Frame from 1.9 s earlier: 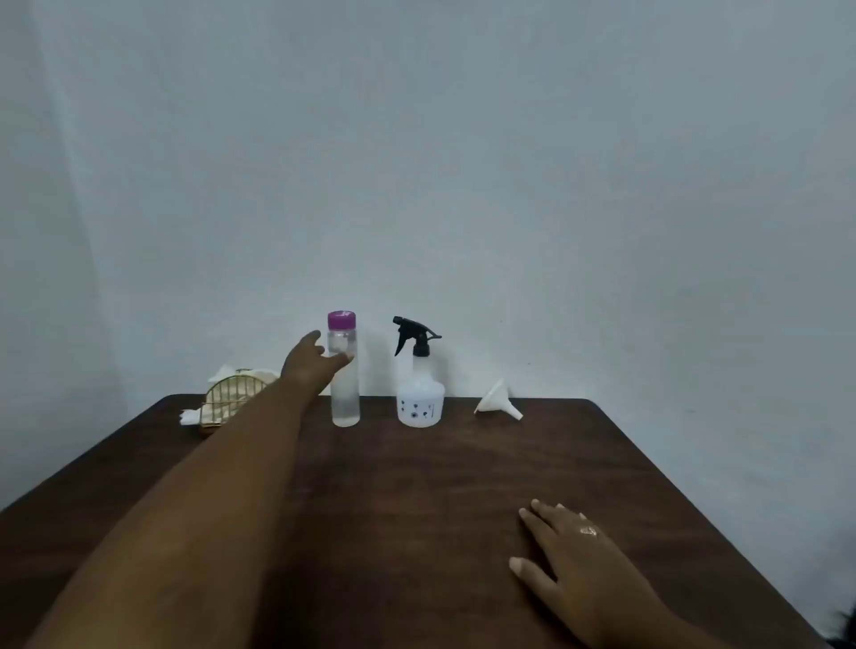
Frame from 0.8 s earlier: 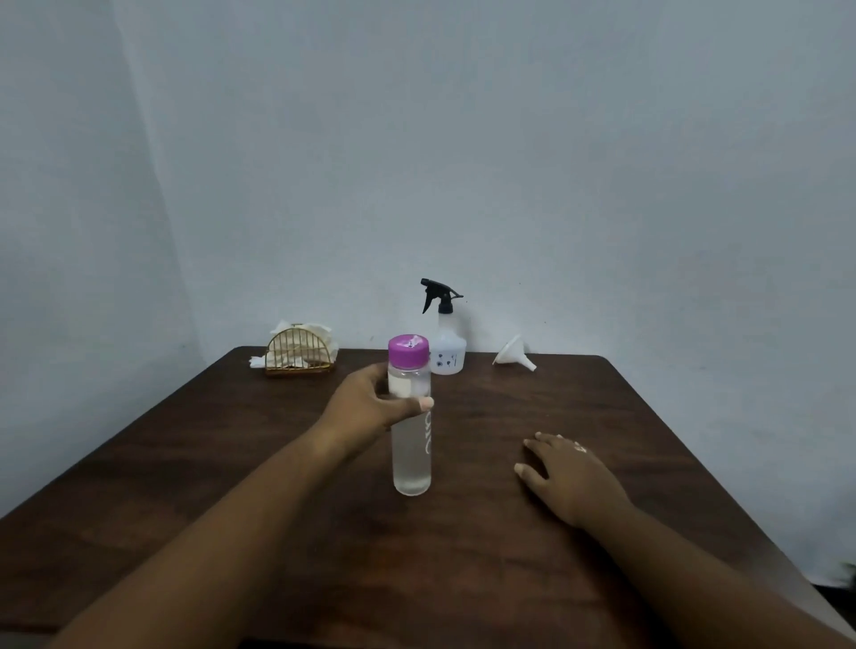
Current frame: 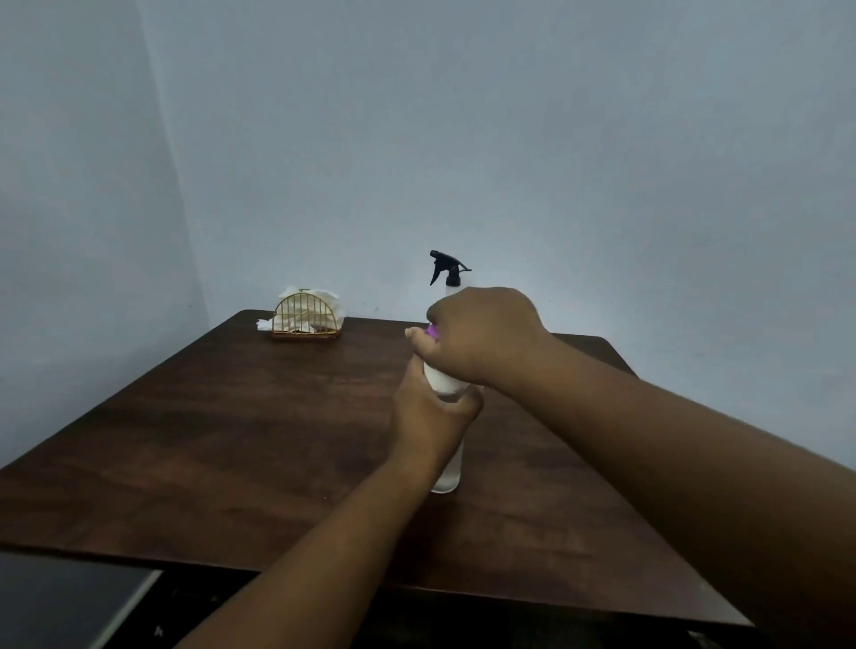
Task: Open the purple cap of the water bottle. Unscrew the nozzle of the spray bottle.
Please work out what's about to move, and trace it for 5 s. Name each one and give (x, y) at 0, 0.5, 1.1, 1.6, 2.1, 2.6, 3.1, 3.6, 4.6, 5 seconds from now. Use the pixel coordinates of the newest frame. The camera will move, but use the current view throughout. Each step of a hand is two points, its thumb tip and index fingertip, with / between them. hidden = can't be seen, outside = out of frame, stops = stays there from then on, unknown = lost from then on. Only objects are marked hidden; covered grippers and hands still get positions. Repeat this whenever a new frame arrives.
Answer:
clear water bottle: (447, 423) (447, 423) (448, 424) (445, 423) (407, 422) (377, 426) (306, 417) (269, 371) (268, 354) (268, 354)
purple bottle cap: (435, 333) (440, 337) (447, 349) (444, 342) (401, 329) (364, 328) (278, 308) (357, 397) hidden hidden
left hand: (477, 389)/(455, 353) (479, 389)/(459, 360) (479, 389)/(458, 358) (478, 389)/(452, 355) (441, 387)/(420, 352) (408, 392)/(391, 370) (339, 383)/(320, 356) (297, 345)/(270, 325) (431, 332)/(423, 313) (451, 328)/(427, 304)
right hand: (410, 321)/(455, 339) (416, 355)/(413, 344) (412, 343)/(477, 332) (408, 349)/(444, 335) (379, 356)/(381, 348) (336, 353)/(371, 328) (267, 325)/(252, 307) (350, 415)/(359, 385) (431, 324)/(448, 314) (436, 309)/(452, 304)

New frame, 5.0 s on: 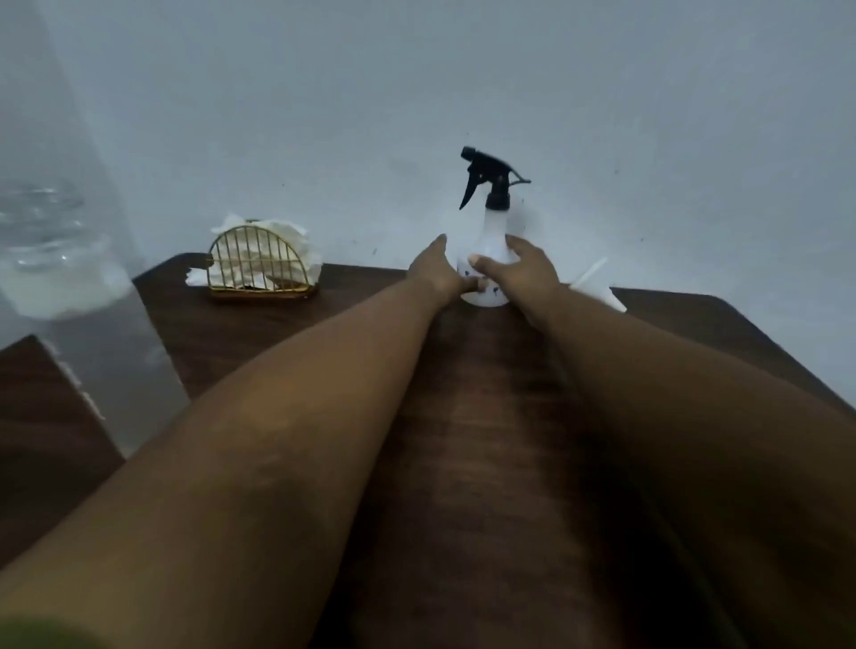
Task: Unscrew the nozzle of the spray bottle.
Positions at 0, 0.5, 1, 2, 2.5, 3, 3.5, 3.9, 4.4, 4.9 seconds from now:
white patterned spray bottle: (488, 268) (531, 355) hidden outside outside outside outside outside outside (604, 591)
black spray nozzle with tube: (491, 174) (512, 221) (692, 509) (712, 407) (753, 432) (741, 412) (694, 481) hidden outside (755, 463)
left hand: (489, 286)/(449, 246) (492, 369)/(470, 332) outside/(637, 622) outside/(611, 549) outside/(598, 546) outside/(576, 486) outside/(599, 501) outside/(609, 515) outside/(574, 496) (627, 619)/(548, 459)
right hand: (466, 255)/(489, 246) (498, 345)/(506, 309) outside/(585, 533) (691, 462)/(733, 433) (659, 537)/(673, 452) (719, 470)/(690, 464) (614, 521)/(676, 428) outside outside (761, 480)/(834, 519)

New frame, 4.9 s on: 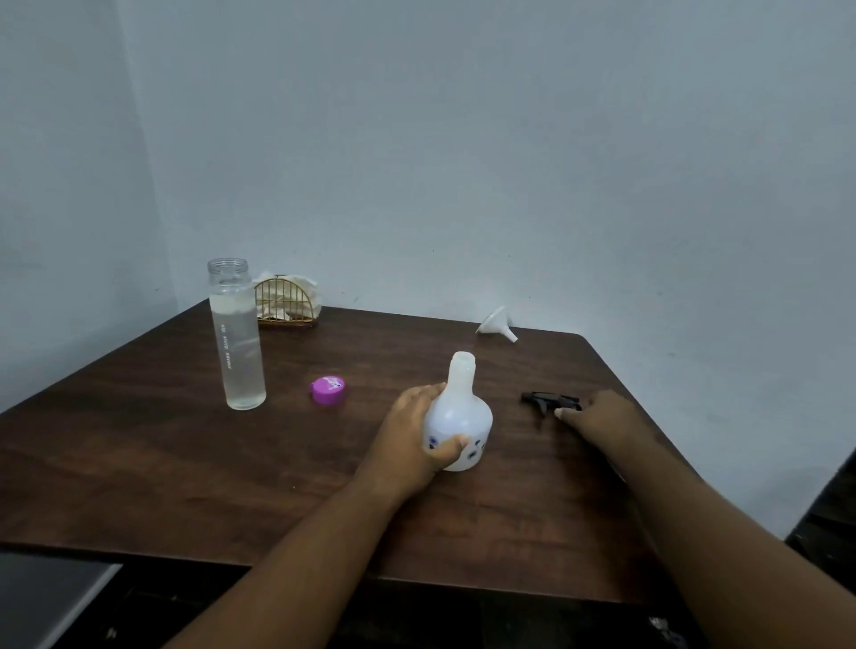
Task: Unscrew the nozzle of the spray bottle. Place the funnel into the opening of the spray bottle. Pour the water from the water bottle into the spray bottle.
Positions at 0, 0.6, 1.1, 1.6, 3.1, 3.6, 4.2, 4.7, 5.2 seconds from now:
white plastic funnel: (496, 322) (496, 322) (496, 322) (496, 318) (477, 298) (473, 311) (475, 319) (469, 315) (477, 314)
left hand: (467, 436)/(443, 383) (475, 441)/(429, 366) (470, 452)/(438, 377) (477, 447)/(451, 378) (470, 442)/(447, 386) (470, 442)/(446, 386) (471, 442)/(425, 369) (247, 335)/(190, 350) (284, 327)/(248, 316)
right hand: (556, 411)/(585, 426) (588, 368)/(596, 392) (507, 355)/(507, 342) (501, 339)/(508, 307) (458, 337)/(488, 281) (455, 348)/(484, 295) (453, 349)/(472, 326) (452, 351)/(451, 348) (453, 352)/(452, 353)

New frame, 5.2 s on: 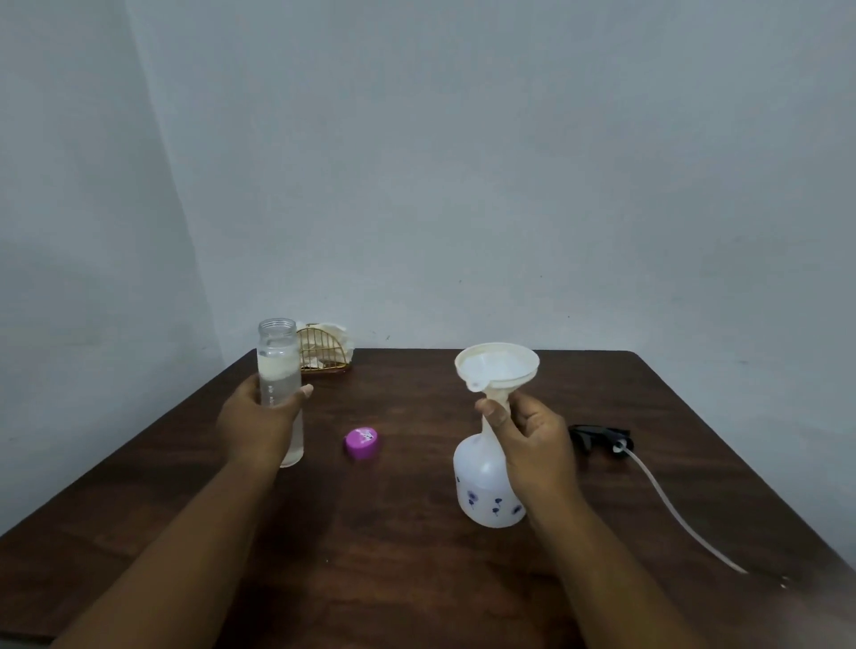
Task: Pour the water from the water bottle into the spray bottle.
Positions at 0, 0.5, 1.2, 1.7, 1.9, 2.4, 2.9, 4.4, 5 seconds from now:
clear water bottle: (281, 393) (387, 372) (393, 348) (393, 340) (393, 336) (388, 327) (385, 320) (384, 306) (385, 301)
left hand: (310, 383)/(276, 375) (417, 390)/(399, 351) (405, 376)/(404, 314) (392, 369)/(400, 308) (394, 365)/(400, 305) (391, 357)/(396, 297) (388, 349)/(395, 290) (379, 341)/(393, 282) (383, 330)/(397, 276)
right hand: (484, 398)/(483, 400) (493, 400)/(487, 401) (500, 401)/(496, 404) stops

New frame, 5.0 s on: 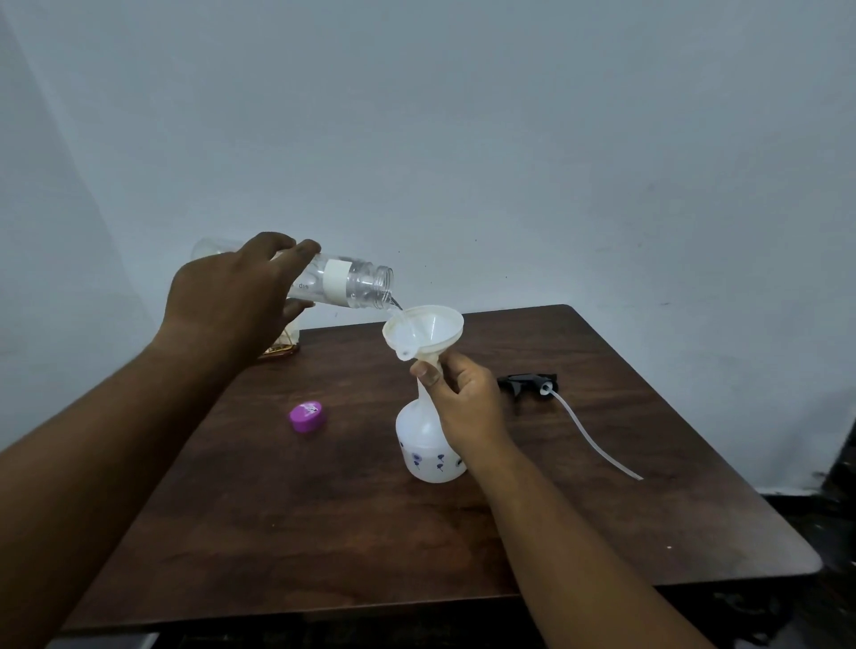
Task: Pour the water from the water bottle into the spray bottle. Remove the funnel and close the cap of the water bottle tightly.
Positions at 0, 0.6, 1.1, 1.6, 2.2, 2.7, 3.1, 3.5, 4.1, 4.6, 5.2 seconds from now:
clear water bottle: (294, 273) (293, 258) (302, 251) (307, 316) (143, 379) (138, 387) (130, 391) stops
white plastic funnel: (424, 332) (424, 331) (424, 331) (422, 333) (427, 331) (424, 331) (423, 331) (424, 331) (422, 332) (411, 277) (451, 333)
left hand: (298, 302)/(304, 247) (302, 287)/(308, 234) (301, 278)/(322, 227) (328, 345)/(319, 287) (173, 371)/(146, 366) (170, 379)/(139, 374) (170, 395)/(139, 394) (157, 390)/(45, 379) (367, 447)/(363, 398) (450, 457)/(432, 396) (451, 456)/(424, 387)
right hand: (418, 357)/(415, 362) (418, 358)/(417, 366) (417, 359)/(416, 367) (416, 358)/(414, 369) (418, 360)/(416, 369) (412, 358)/(410, 368) (409, 362)/(408, 363) (409, 362)/(410, 362) (405, 356)/(410, 365) (403, 302)/(403, 319) (457, 347)/(469, 357)

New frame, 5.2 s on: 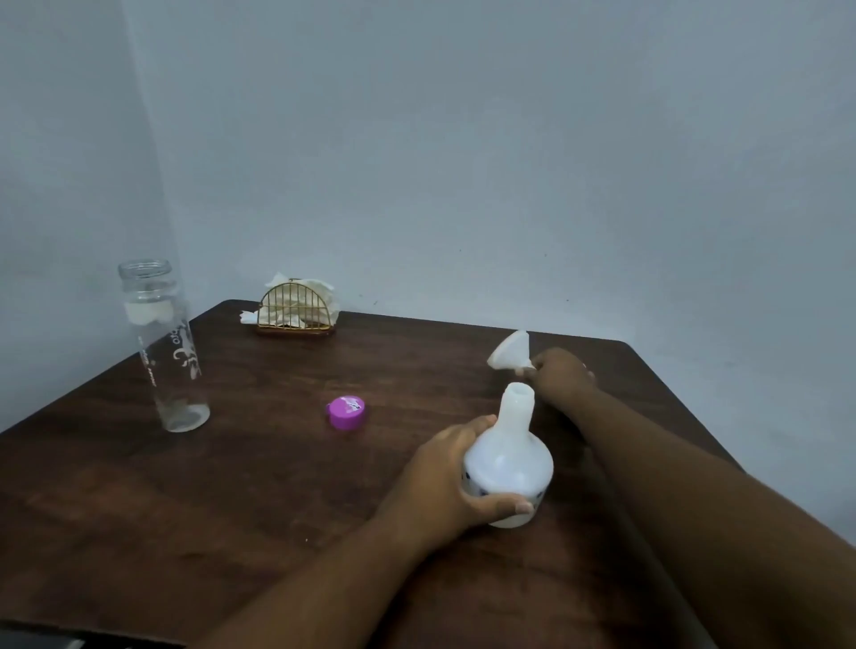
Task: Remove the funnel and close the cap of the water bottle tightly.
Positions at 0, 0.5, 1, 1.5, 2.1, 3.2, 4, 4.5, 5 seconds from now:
clear water bottle: (167, 349) (167, 349) (167, 349) (167, 349) (230, 411) (272, 436) (279, 433) stops
purple bottle cap: (345, 412) (345, 412) (345, 412) (348, 403) (302, 304) hidden (266, 316) (287, 339) (286, 332)
white patterned spray bottle: (508, 466) (506, 468) (460, 594) stops
white plastic funnel: (512, 352) (509, 362) (504, 371) (504, 371) (504, 371) (504, 371) hidden hidden hidden
left hand: (531, 506)/(498, 414) (531, 510)/(495, 416) (338, 377)/(304, 340) (188, 373)/(114, 334) (235, 456)/(242, 395) (307, 461)/(290, 406) (323, 431)/(313, 404) stops
right hand: (516, 369)/(526, 383) (518, 380)/(539, 392) (499, 231)/(505, 247) (353, 447)/(327, 398) (282, 318)/(287, 277) (230, 319)/(254, 319) (202, 347)/(291, 323) (235, 333)/(295, 329) (284, 354)/(275, 303)

